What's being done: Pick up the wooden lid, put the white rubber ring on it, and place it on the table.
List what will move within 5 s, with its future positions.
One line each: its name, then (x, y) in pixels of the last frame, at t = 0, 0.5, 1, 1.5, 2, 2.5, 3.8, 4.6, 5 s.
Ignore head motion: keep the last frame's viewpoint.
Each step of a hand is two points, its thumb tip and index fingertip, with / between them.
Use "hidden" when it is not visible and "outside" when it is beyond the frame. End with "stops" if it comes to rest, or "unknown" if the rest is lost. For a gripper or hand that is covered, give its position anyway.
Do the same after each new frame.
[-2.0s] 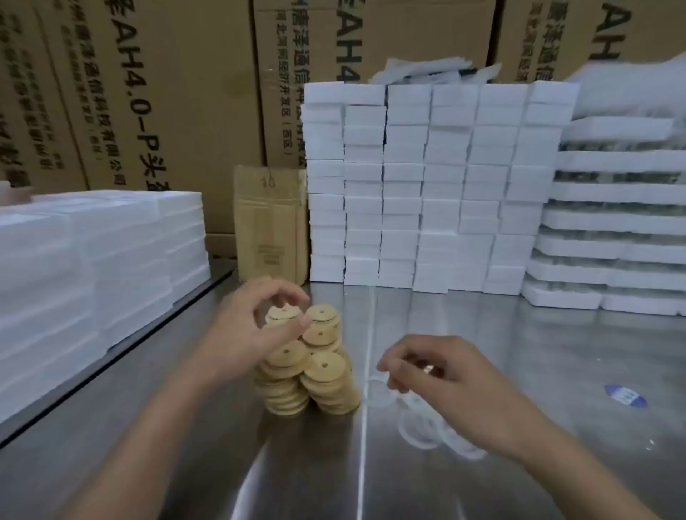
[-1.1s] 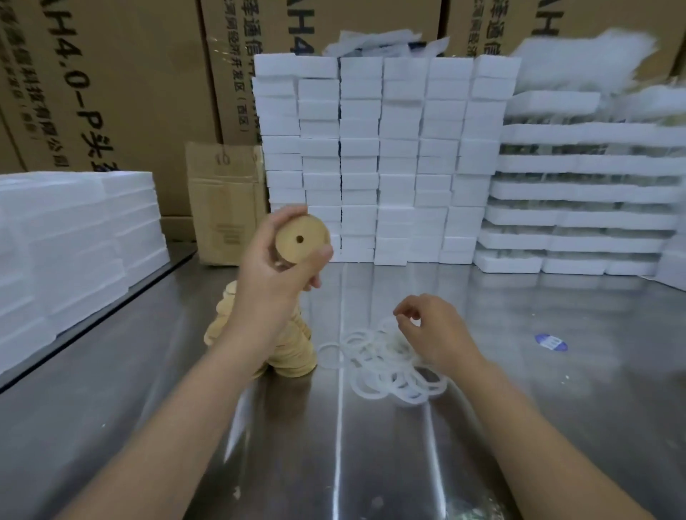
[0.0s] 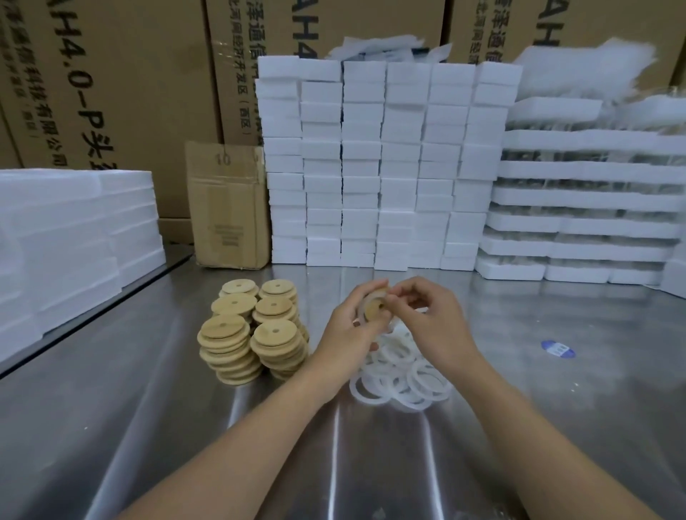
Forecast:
round wooden lid: (374, 309) (380, 308) (376, 307) (373, 306) (365, 306) (378, 307) (396, 297) (395, 299) (399, 309)
white rubber ring: (376, 305) (380, 306) (378, 309) (376, 312) (368, 312) (377, 309) (395, 300) (394, 303) (398, 311)
left hand: (392, 307)/(391, 274) (379, 299)/(388, 278) (363, 294)/(377, 279) (357, 293)/(370, 275) (351, 292)/(363, 280) (369, 296)/(376, 279) (381, 302)/(382, 308) (385, 312)/(395, 337) (388, 319)/(393, 339)
right hand: (389, 299)/(389, 299) (396, 292)/(396, 296) (396, 295)/(395, 301) (392, 295)/(395, 305) (383, 309)/(383, 319) (384, 314)/(378, 312) (404, 289)/(395, 294) (404, 290)/(397, 298) (397, 303)/(393, 310)

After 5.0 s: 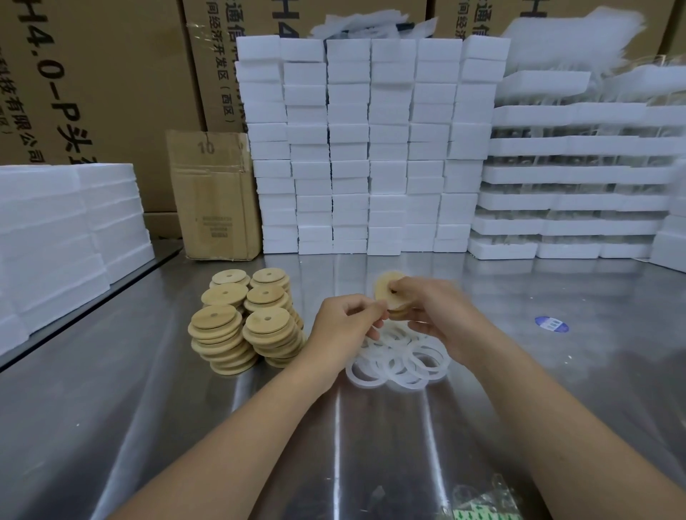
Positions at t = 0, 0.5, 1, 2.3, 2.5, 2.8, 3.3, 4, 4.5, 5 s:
round wooden lid: (392, 291) (400, 287) (404, 282) (386, 264) stops
round wooden lid: (267, 322) (267, 322) (267, 322) (267, 322) (267, 322) (267, 322) (267, 322) (272, 322) (386, 283) (376, 325)
white rubber ring: (391, 293) (398, 289) (402, 285) (386, 264) stops
white rubber ring: hidden hidden hidden hidden hidden hidden hidden hidden (422, 310) (430, 293)
left hand: (382, 302)/(388, 321) (388, 296)/(398, 316) (398, 300)/(406, 316) (377, 308)/(387, 305) (379, 309)/(390, 308) (379, 312)/(390, 312) (368, 292)/(373, 290) (287, 331)/(293, 303) (392, 269)/(386, 256) (374, 294)/(377, 305)
right hand: (391, 285)/(387, 292) (389, 274)/(387, 289) (398, 267)/(393, 283) (463, 312)/(455, 278) (460, 312)/(452, 287) (433, 312)/(426, 312) (420, 323)/(425, 327) (423, 321)/(425, 327) (434, 303)/(436, 308) (438, 283)/(445, 289)

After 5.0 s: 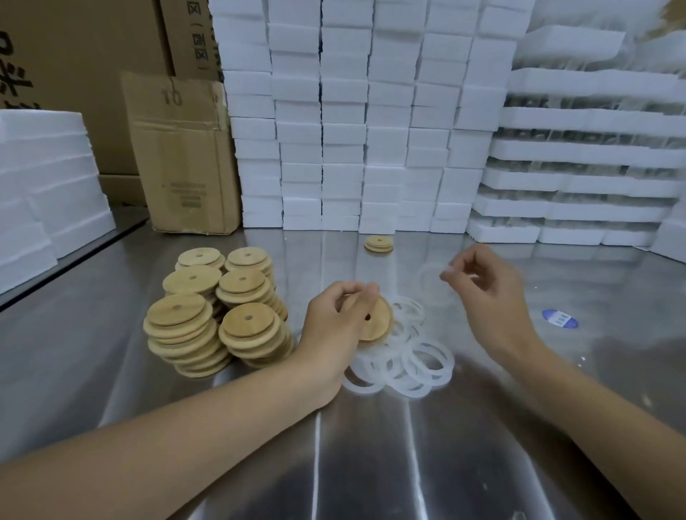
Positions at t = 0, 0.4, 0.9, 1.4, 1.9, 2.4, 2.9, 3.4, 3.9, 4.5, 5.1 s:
round wooden lid: (372, 318) (371, 326) (379, 305) (384, 316) (385, 314) (390, 318) stops
white rubber ring: (436, 284) (373, 330) (384, 301) (387, 314) (388, 312) (391, 315) stops
left hand: (371, 284)/(374, 295) (352, 283)/(369, 293) (391, 305)/(380, 270) (381, 299)/(382, 293) (364, 305)/(368, 305) (370, 305)/(371, 307) (376, 309)/(380, 314) (374, 309)/(378, 317) (372, 307)/(376, 316) (374, 310)/(378, 318) (378, 310)/(375, 320)
right hand: (446, 273)/(454, 281) (377, 321)/(384, 327) (399, 290)/(403, 291) (402, 303)/(406, 304) (402, 301)/(407, 302) (405, 298)/(410, 302) (411, 305)/(411, 313) (421, 314)/(421, 315) (419, 307)/(418, 308) (420, 315)/(419, 316) (416, 318)/(418, 320)

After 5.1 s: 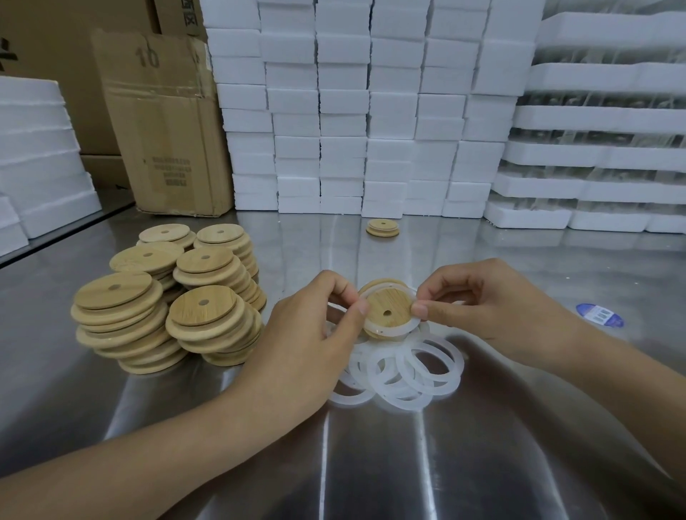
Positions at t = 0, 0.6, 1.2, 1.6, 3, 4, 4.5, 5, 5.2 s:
round wooden lid: (387, 308) (389, 306) (398, 314) (400, 316) (403, 309) (407, 298) (402, 295) (400, 287) (416, 275)
white rubber ring: (388, 309) (393, 307) (398, 319) (399, 318) (402, 313) (404, 301) (399, 300) (399, 289) (415, 278)
left hand: (367, 298)/(362, 310) (381, 301)/(363, 318) (377, 306)/(368, 314) (369, 303)/(367, 316) (380, 318)/(371, 334) (376, 308)/(377, 330) (373, 306)/(377, 323) (375, 314)/(378, 327) (403, 338)/(387, 361)
right hand: (415, 309)/(418, 312) (414, 314)/(422, 317) (393, 314)/(383, 273) (403, 306)/(389, 286) (412, 295)/(401, 282) (415, 280)/(410, 270) (412, 276)/(409, 268) (411, 270)/(411, 258) (428, 256)/(428, 249)

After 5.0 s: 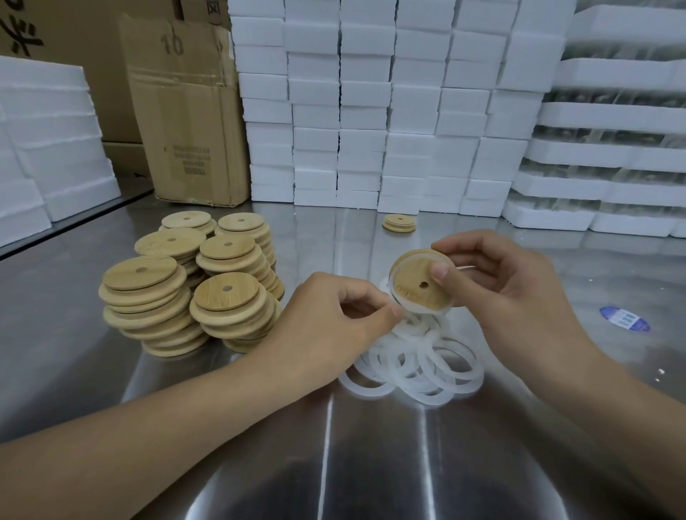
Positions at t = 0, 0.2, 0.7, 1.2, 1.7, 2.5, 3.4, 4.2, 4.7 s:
round wooden lid: (423, 281) (440, 270) (417, 279) (444, 282) (428, 291) (434, 278) (520, 297) (521, 234) (521, 234)
white rubber ring: (422, 283) (439, 272) (416, 281) (441, 286) (427, 294) (432, 282) (520, 297) (521, 234) (521, 234)
left hand: (396, 307)/(400, 321) (427, 333)/(411, 354) (394, 291)/(390, 313) (403, 292)/(405, 313) (401, 302)/(400, 326) (399, 304)/(400, 311) (392, 295)/(396, 303) (430, 362)/(423, 371) (377, 355)/(375, 286)
right hand: (436, 265)/(436, 252) (453, 251)/(454, 243) (436, 268)/(436, 254) (446, 256)/(421, 263) (424, 272)/(413, 268) (444, 256)/(425, 259) (520, 266)/(514, 276) (486, 300)/(465, 285) (465, 305)/(445, 281)

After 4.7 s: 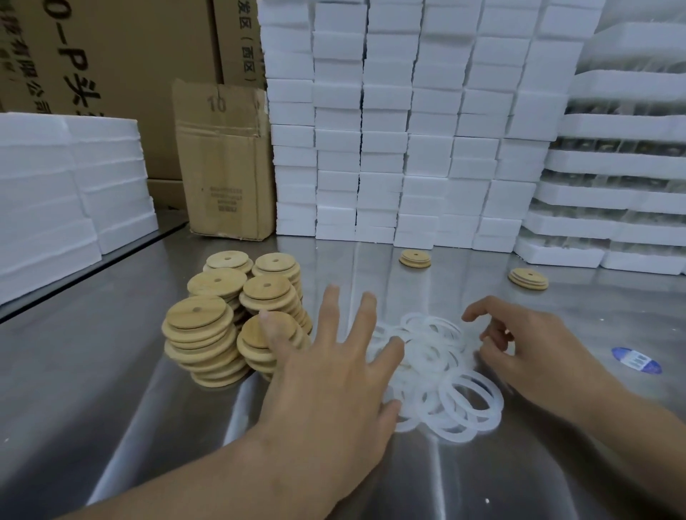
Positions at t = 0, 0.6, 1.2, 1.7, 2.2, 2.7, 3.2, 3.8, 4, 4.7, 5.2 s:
round wooden lid: (266, 332) (330, 346) (390, 359) (412, 374) (414, 350) (417, 350) (419, 350) (408, 333) (405, 337) (426, 327) (463, 358)
white rubber ring: hidden hidden hidden (472, 388) (449, 363) (418, 351) (419, 350) (412, 336) (408, 339) (423, 331) (458, 362)
left hand: (401, 391)/(399, 326) (409, 378)/(418, 337) (384, 352)/(404, 320) (432, 389)/(431, 330) (434, 386)/(424, 325) (408, 353)/(429, 325) (399, 336)/(420, 313) (389, 321)/(403, 304) (385, 320)/(399, 305) (408, 325)/(410, 305) (425, 346)/(424, 370)
right hand: (481, 343)/(462, 321) (477, 346)/(458, 325) (473, 366)/(474, 371) (476, 364)/(488, 370) (458, 345)/(469, 355) (437, 332)/(445, 339) (444, 332)/(450, 341) (437, 338)/(440, 354) (434, 345)/(441, 363) (431, 340)/(435, 341) (446, 319)/(442, 344)

